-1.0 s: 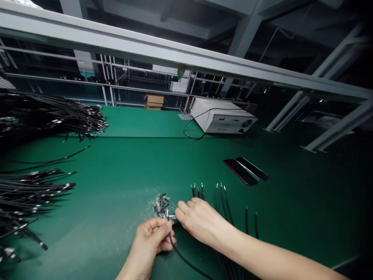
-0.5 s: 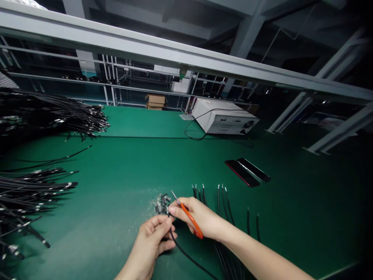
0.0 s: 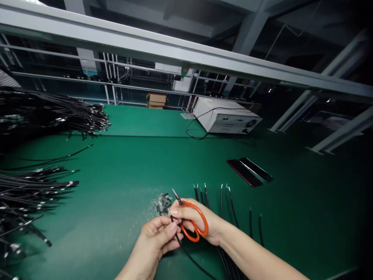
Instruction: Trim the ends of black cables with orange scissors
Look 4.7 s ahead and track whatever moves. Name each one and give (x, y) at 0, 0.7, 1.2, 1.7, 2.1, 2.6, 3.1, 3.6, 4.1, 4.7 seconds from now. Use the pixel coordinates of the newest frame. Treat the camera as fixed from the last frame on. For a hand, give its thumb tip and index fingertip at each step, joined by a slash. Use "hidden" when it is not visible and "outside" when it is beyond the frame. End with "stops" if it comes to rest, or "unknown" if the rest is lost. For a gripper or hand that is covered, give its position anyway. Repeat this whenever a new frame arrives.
orange-handled scissors: (191, 215) (195, 231) (193, 231) (193, 232) (182, 222) (182, 222) (192, 224) (194, 222) (196, 216) (185, 229)
black cable: (188, 254) (187, 262) (187, 266) (187, 266) (186, 265) (187, 265) (187, 258) (190, 257) (189, 260) (188, 263)
left hand: (179, 223)/(175, 224) (182, 226)/(175, 235) (184, 228)/(176, 236) (183, 227)/(175, 237) (182, 227)/(174, 235) (181, 226)/(174, 235) (182, 226)/(174, 229) (180, 224)/(175, 228) (180, 226)/(176, 230) (182, 227)/(178, 232)
right hand: (174, 211)/(175, 216) (187, 222)/(192, 218) (191, 220)/(191, 222) (191, 221)/(190, 223) (191, 219)/(191, 222) (191, 220)/(190, 224) (175, 219)/(179, 220) (180, 212)/(177, 211) (183, 204)/(181, 207) (178, 217)/(182, 221)

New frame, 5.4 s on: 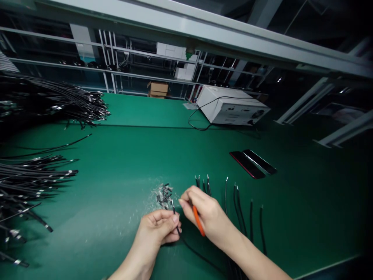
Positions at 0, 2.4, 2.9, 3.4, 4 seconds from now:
orange-handled scissors: (196, 215) hidden hidden (190, 203) (196, 222)
black cable: (191, 248) hidden hidden (174, 230) (180, 252)

